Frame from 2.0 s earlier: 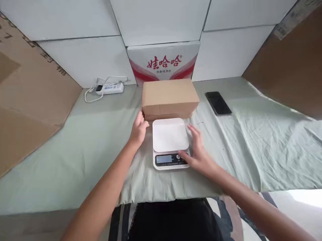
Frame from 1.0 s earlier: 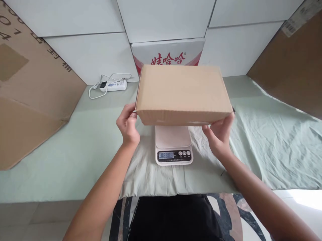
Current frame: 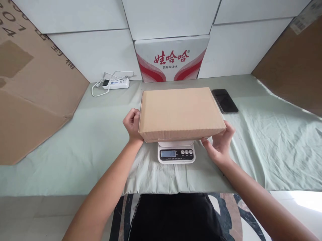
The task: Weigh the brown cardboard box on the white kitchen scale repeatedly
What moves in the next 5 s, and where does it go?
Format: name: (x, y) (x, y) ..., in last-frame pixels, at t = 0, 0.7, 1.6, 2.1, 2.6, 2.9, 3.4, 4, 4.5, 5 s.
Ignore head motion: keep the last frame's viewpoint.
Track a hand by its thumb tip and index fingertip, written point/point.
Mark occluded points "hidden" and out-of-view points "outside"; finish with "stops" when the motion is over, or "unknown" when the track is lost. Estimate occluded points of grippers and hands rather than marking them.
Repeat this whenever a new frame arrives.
brown cardboard box: (180, 114) (183, 114) (183, 114) (183, 114) (185, 104) (178, 83) (175, 93) (175, 93) (183, 93) (182, 114)
left hand: (141, 109)/(135, 124) (115, 100)/(116, 117) (127, 101)/(122, 118) (145, 107)/(133, 122) (140, 105)/(141, 113) (139, 102)/(149, 97) (144, 103)/(151, 101) (144, 103)/(153, 100) (135, 118)/(150, 108) (141, 144)/(153, 129)
right hand: (197, 142)/(216, 124) (226, 125)/(230, 130) (222, 121)/(231, 137) (216, 128)/(217, 128) (222, 126)/(216, 109) (206, 100)/(202, 86) (198, 99)/(195, 91) (197, 102)/(195, 91) (211, 121)/(223, 92) (210, 137)/(221, 114)

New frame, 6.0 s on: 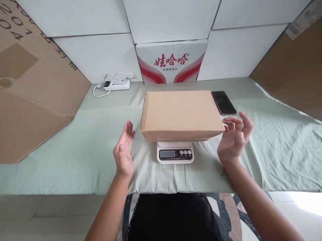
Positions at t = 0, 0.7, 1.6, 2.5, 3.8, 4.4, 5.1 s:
brown cardboard box: (181, 116) (181, 116) (190, 87) (175, 95) (175, 95) (174, 93) (182, 115)
left hand: (118, 144)/(127, 123) (122, 145)/(132, 125) (130, 127)/(146, 105) (141, 104)/(148, 98) (117, 98)/(127, 92) (137, 103)/(151, 98) (132, 149)/(148, 124)
right hand: (234, 131)/(237, 114) (233, 131)/(232, 115) (230, 109)/(239, 76) (202, 100)/(203, 88) (219, 98)/(222, 87) (201, 103)/(201, 85) (212, 137)/(221, 114)

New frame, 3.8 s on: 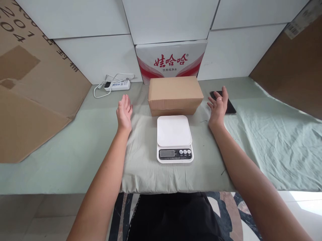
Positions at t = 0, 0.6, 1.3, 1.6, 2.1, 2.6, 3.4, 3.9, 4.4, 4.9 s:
brown cardboard box: (175, 95) (173, 93) (182, 115) (181, 116) (181, 116) (181, 116) (181, 116) (181, 115) (190, 77) (177, 92)
left hand: (117, 99)/(127, 92) (137, 103)/(151, 98) (132, 148)/(148, 124) (125, 147)/(139, 122) (112, 145)/(128, 121) (120, 144)/(134, 122) (124, 146)/(140, 123) (130, 145)/(145, 124) (129, 116)/(146, 96) (145, 103)/(153, 99)
right hand: (219, 98)/(221, 87) (201, 103)/(200, 85) (212, 136)/(220, 113) (220, 135)/(227, 111) (232, 129)/(223, 120) (227, 129)/(216, 122) (225, 130)/(215, 120) (222, 131)/(215, 117) unknown

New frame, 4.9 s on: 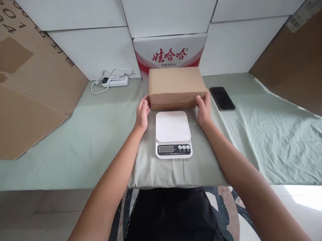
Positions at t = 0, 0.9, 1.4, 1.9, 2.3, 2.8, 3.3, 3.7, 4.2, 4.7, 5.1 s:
brown cardboard box: (177, 88) (174, 90) (176, 89) (177, 83) (182, 82) (181, 84) (179, 102) (181, 113) stops
left hand: (144, 99)/(152, 94) (140, 96)/(149, 93) (145, 98)/(153, 93) (142, 104)/(147, 90) (146, 106)/(150, 93) (146, 109)/(149, 94) (133, 135)/(139, 118) (137, 146)/(142, 131) (141, 142)/(145, 125) (139, 142)/(140, 120) (137, 141)/(140, 119)
right hand: (197, 97)/(197, 86) (196, 96)/(198, 86) (194, 98)/(195, 84) (200, 103)/(206, 79) (204, 102)/(207, 80) (204, 103)/(210, 79) (205, 132)/(219, 101) (206, 139)/(218, 110) (206, 133)/(217, 109) (215, 134)/(221, 109) (218, 132)/(222, 108)

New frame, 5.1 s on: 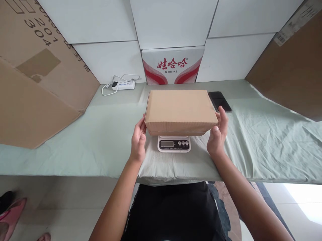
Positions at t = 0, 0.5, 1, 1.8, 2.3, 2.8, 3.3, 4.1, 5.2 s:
brown cardboard box: (180, 112) (180, 113) (182, 79) (176, 94) (176, 94) (175, 94) (175, 93) (180, 108) (180, 112)
left hand: (143, 133)/(145, 117) (144, 134)/(151, 118) (144, 100)/(152, 92) (142, 98)/(145, 94) (136, 98)/(139, 93) (149, 100)/(154, 97) (150, 100)/(157, 97) (142, 138)/(150, 118) (136, 137)/(142, 116)
right hand: (212, 128)/(217, 108) (210, 128)/(213, 108) (207, 96)/(213, 73) (198, 98)/(204, 88) (201, 100)/(204, 89) (194, 101)/(197, 89) (192, 101)/(194, 89) (202, 130)/(214, 106) (214, 126)/(221, 106)

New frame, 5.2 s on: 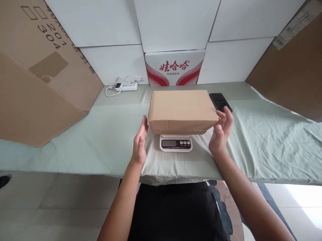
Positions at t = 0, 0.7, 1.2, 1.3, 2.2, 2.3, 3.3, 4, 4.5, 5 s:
brown cardboard box: (182, 112) (182, 112) (183, 108) (185, 100) (178, 95) stops
left hand: (140, 135)/(145, 115) (141, 135)/(148, 117) (141, 134)/(151, 116) (138, 128)/(150, 109) (153, 100)/(159, 99) (153, 100)/(158, 99) stops
right hand: (215, 125)/(221, 106) (212, 125)/(214, 107) (213, 124)/(216, 104) (216, 119)/(222, 96) (197, 98)/(199, 90) (197, 99)/(199, 90) (210, 99)/(225, 97) unknown

